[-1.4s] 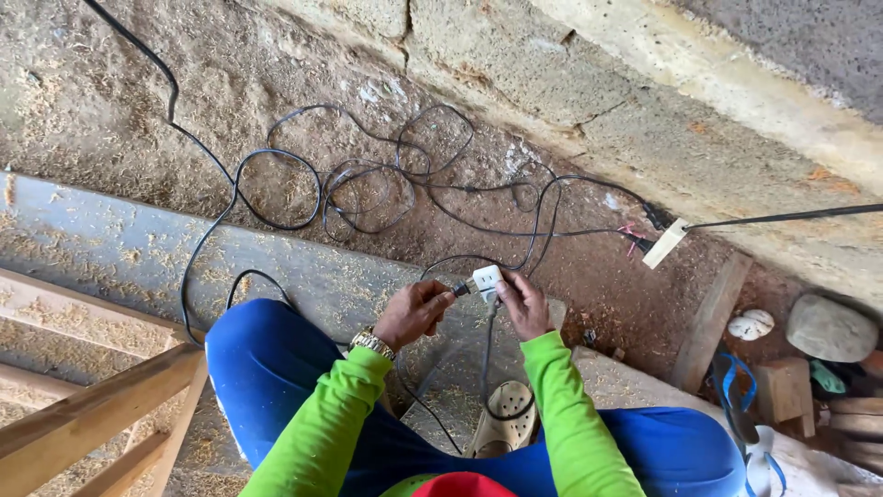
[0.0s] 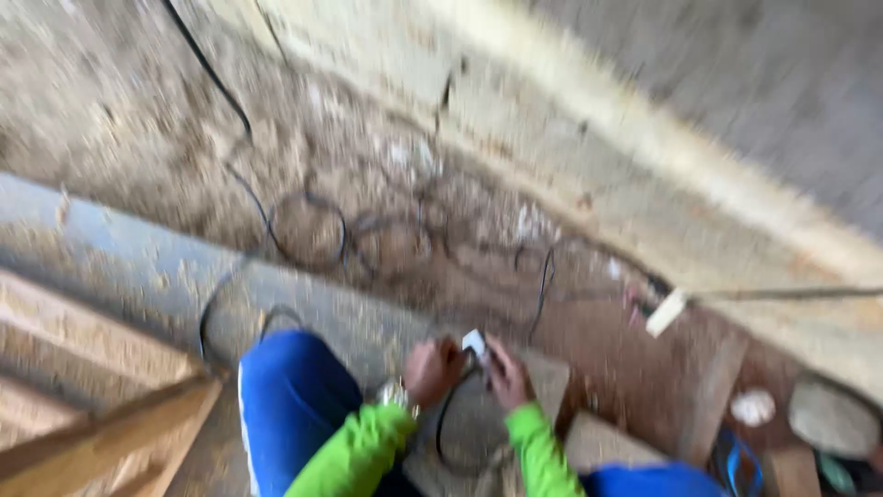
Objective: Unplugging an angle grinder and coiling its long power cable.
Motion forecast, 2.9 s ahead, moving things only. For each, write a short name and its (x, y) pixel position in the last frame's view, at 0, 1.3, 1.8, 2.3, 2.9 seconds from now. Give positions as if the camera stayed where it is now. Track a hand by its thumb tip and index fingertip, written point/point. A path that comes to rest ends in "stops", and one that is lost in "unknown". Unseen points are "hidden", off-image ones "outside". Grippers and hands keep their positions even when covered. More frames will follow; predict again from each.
white extension socket: (475, 344) (475, 369) hidden hidden hidden
black power cable plug: (466, 359) (464, 387) hidden hidden hidden
left hand: (461, 354)/(454, 354) (460, 377)/(448, 356) (495, 477)/(501, 447) unknown
right hand: (482, 351)/(483, 330) (479, 371)/(476, 355) unknown

